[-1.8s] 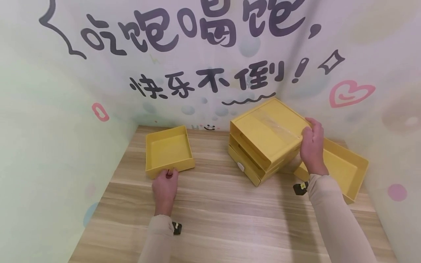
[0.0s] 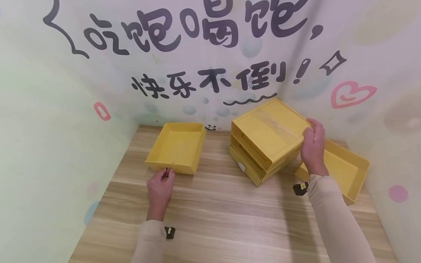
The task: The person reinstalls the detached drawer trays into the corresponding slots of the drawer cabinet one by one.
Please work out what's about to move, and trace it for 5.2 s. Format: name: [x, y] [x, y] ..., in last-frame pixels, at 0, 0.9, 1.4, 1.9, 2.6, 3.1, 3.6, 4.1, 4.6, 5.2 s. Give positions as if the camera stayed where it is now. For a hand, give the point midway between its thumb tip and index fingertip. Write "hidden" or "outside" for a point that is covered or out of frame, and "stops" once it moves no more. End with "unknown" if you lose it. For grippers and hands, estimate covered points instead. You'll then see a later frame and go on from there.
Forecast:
yellow drawer tray with dark loop handle: [177, 148] [185, 150] [192, 152] [199, 155] [205, 158] [207, 159] [213, 161] [219, 163] [220, 165] [221, 166]
left hand: [171, 172] [175, 173] [179, 175] [182, 176] [187, 180] [188, 181] [193, 182] [199, 183] [201, 185] [200, 186]

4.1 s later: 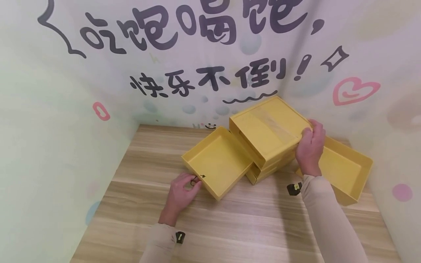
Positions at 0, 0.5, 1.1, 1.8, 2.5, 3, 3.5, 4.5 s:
yellow drawer tray with dark loop handle: [218, 162] [219, 164] [221, 166] [222, 167] [223, 167] [225, 165] [226, 164] [229, 162]
left hand: [199, 182] [200, 184] [200, 186] [198, 187] [199, 183] [200, 176] [202, 175] [208, 171]

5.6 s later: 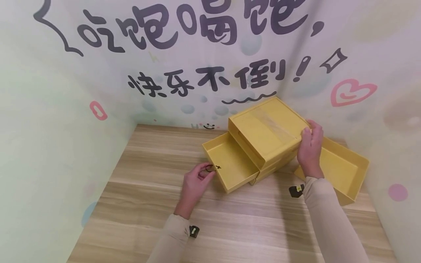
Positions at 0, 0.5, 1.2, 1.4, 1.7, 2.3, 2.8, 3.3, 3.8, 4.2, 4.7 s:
yellow drawer tray with dark loop handle: [230, 161] [231, 161] [233, 160] [234, 160] [236, 158] [238, 158] [239, 157] [241, 156] [243, 156] stops
left hand: [213, 168] [214, 168] [219, 167] [221, 166] [224, 164] [227, 163] [230, 161] [235, 159] [238, 157] stops

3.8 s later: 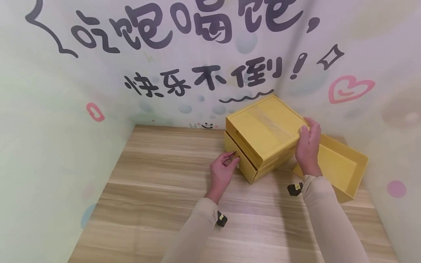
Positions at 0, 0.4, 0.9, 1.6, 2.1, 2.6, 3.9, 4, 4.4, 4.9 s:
left hand: [236, 156] [238, 156] [239, 155] [225, 152] [213, 131] [228, 118] [239, 120] [239, 120] [236, 122] [233, 125]
right hand: [303, 122] [303, 122] [303, 122] [303, 122] [304, 121] [309, 121] [318, 182] [317, 186] [315, 190] [317, 189]

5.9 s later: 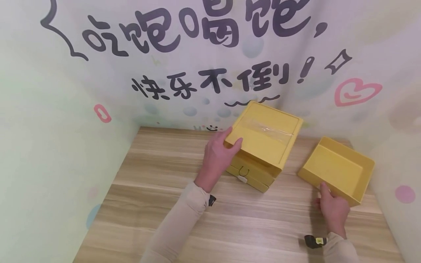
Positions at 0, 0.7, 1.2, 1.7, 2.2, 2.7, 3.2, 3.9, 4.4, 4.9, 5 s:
yellow drawer cabinet: [262, 145] [260, 146] [259, 146] [259, 146] [259, 146] [259, 145] [257, 146] [253, 146] [252, 146] stops
yellow drawer tray with white handle: [337, 170] [327, 168] [324, 166] [323, 166] [324, 165] [323, 166] [322, 167] [321, 168] [318, 169] stops
left hand: [235, 134] [234, 135] [230, 130] [231, 121] [234, 113] [239, 114] [237, 115] [233, 119] [229, 121] [225, 123] [224, 124]
right hand: [318, 192] [320, 194] [325, 194] [325, 191] [327, 190] [330, 193] [332, 193] [335, 191] [336, 191] [339, 191] [339, 190]

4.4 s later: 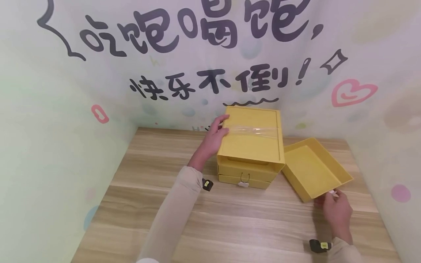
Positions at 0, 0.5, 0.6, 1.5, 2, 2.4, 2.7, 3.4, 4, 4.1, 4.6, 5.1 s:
yellow drawer cabinet: [251, 146] [250, 145] [249, 145] [245, 143] [245, 143] [245, 143] [244, 142] [242, 143] [238, 144] [237, 143] [234, 142] [231, 141]
yellow drawer tray with white handle: [315, 169] [315, 169] [315, 168] [314, 165] [315, 164] [318, 163] [322, 158] [325, 157] [321, 158] [320, 157] [313, 158] [305, 156]
left hand: [227, 122] [223, 124] [222, 124] [216, 123] [212, 113] [213, 111] [214, 114] [209, 117] [203, 122] [202, 123] [200, 127] [198, 131]
right hand: [333, 191] [336, 190] [337, 190] [338, 185] [342, 184] [347, 181] [355, 178] [361, 177] [357, 177] [354, 177] [348, 175] [338, 172]

